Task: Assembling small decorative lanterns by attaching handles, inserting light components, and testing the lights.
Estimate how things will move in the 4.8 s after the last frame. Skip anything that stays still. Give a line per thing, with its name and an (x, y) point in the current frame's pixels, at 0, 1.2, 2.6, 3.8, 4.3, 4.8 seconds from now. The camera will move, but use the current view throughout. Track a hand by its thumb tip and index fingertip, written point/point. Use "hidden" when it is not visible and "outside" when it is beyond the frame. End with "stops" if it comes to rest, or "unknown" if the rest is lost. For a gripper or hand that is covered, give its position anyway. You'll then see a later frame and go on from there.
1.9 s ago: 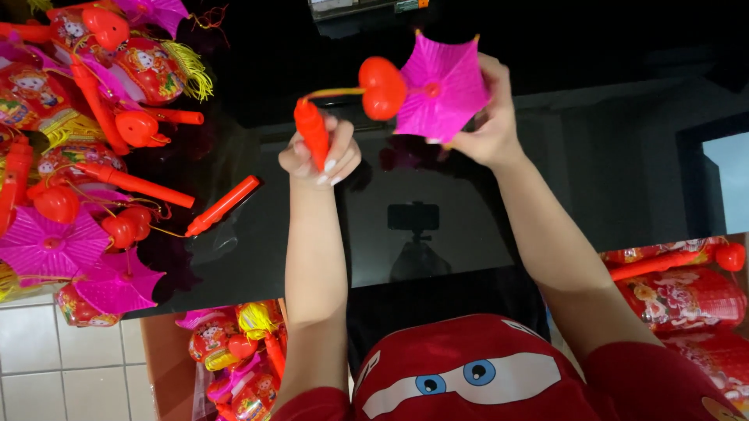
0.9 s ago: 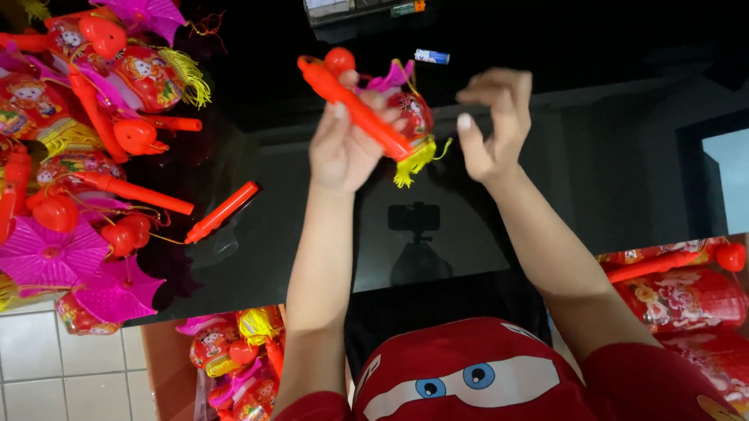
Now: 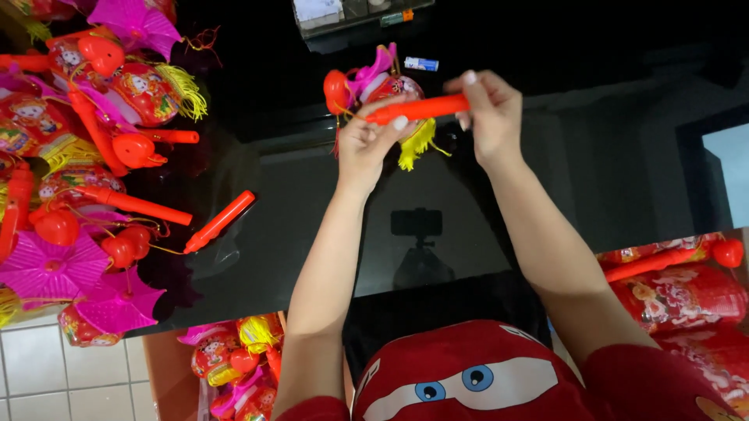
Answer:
red plastic lantern handle: (419, 109) (435, 144) (435, 155) (432, 141) (434, 147) (434, 148)
left hand: (403, 122)/(404, 101) (411, 138)/(403, 172) (411, 146)/(397, 174) (399, 133)/(402, 171) (403, 135)/(402, 173) (405, 136)/(403, 175)
right hand: (470, 75)/(457, 94) (465, 129)/(478, 159) (459, 147)/(459, 158) (455, 146)/(457, 127) (453, 143)/(447, 141) (453, 147)/(452, 153)

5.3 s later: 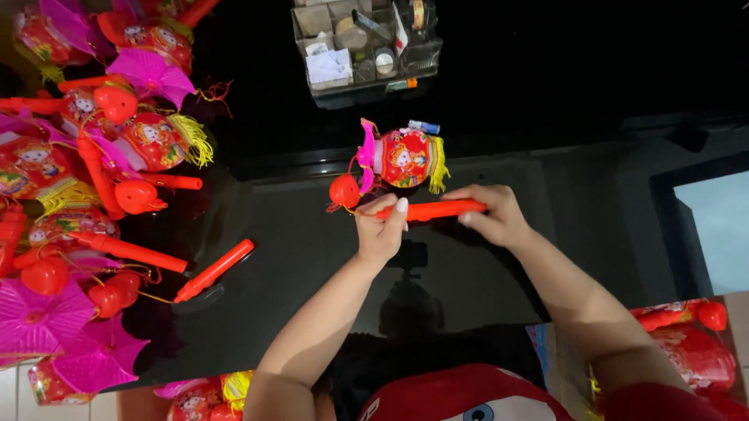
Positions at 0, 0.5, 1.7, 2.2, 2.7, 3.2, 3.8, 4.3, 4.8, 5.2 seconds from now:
red plastic lantern handle: (433, 210) (457, 182) (419, 198) (420, 196) (413, 192) (421, 193) (416, 187) (413, 186) (443, 229) (440, 223)
blue and white battery: (424, 127) (424, 127) hidden (467, 102) (427, 172) hidden hidden hidden hidden hidden
dark green and orange battery: (401, 84) (401, 84) (401, 84) (401, 84) (401, 84) (401, 84) (407, 101) (431, 160) (474, 212) (468, 211)
left hand: (405, 197)/(403, 228) (368, 183)/(383, 202) (416, 201)/(431, 189) (416, 203)/(426, 195) (414, 198)/(422, 188) (418, 204)/(426, 190) (413, 197)/(420, 184) (411, 199)/(419, 186) (444, 239)/(448, 219) (441, 234)/(444, 218)
right hand: (451, 216)/(448, 203) (468, 201)/(471, 183) (428, 143)/(431, 126) (485, 102)/(484, 88) (447, 165)/(446, 148) (442, 176)/(424, 159) (413, 103)/(406, 94) (442, 166)/(424, 152) (476, 218)/(464, 212) (463, 202)/(484, 216)

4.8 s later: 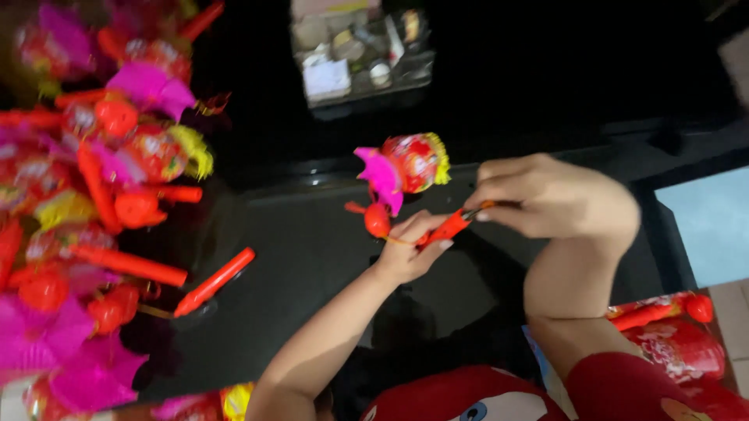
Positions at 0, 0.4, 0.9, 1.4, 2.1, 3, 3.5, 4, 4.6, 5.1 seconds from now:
red plastic lantern handle: (446, 229) (443, 224) (447, 234) (437, 288) (434, 286) (413, 275) (414, 273) (418, 276) (414, 273) (418, 277)
left hand: (447, 239)/(450, 219) (443, 234)/(446, 218) (450, 246)/(450, 233) (428, 276)/(430, 272) (392, 256)/(398, 241) (399, 260)/(390, 248) (409, 271)/(401, 246) (403, 272)/(391, 244) (407, 274)/(394, 246) (408, 272)/(399, 249)
right hand: (479, 215)/(468, 210) (466, 200)/(487, 213) (468, 235)/(473, 225) (438, 288)/(435, 253) (434, 275)/(417, 253) (416, 285)/(414, 267) (422, 287)/(421, 268) (421, 288)/(415, 267) (428, 284)/(421, 270) (423, 292)/(415, 273)

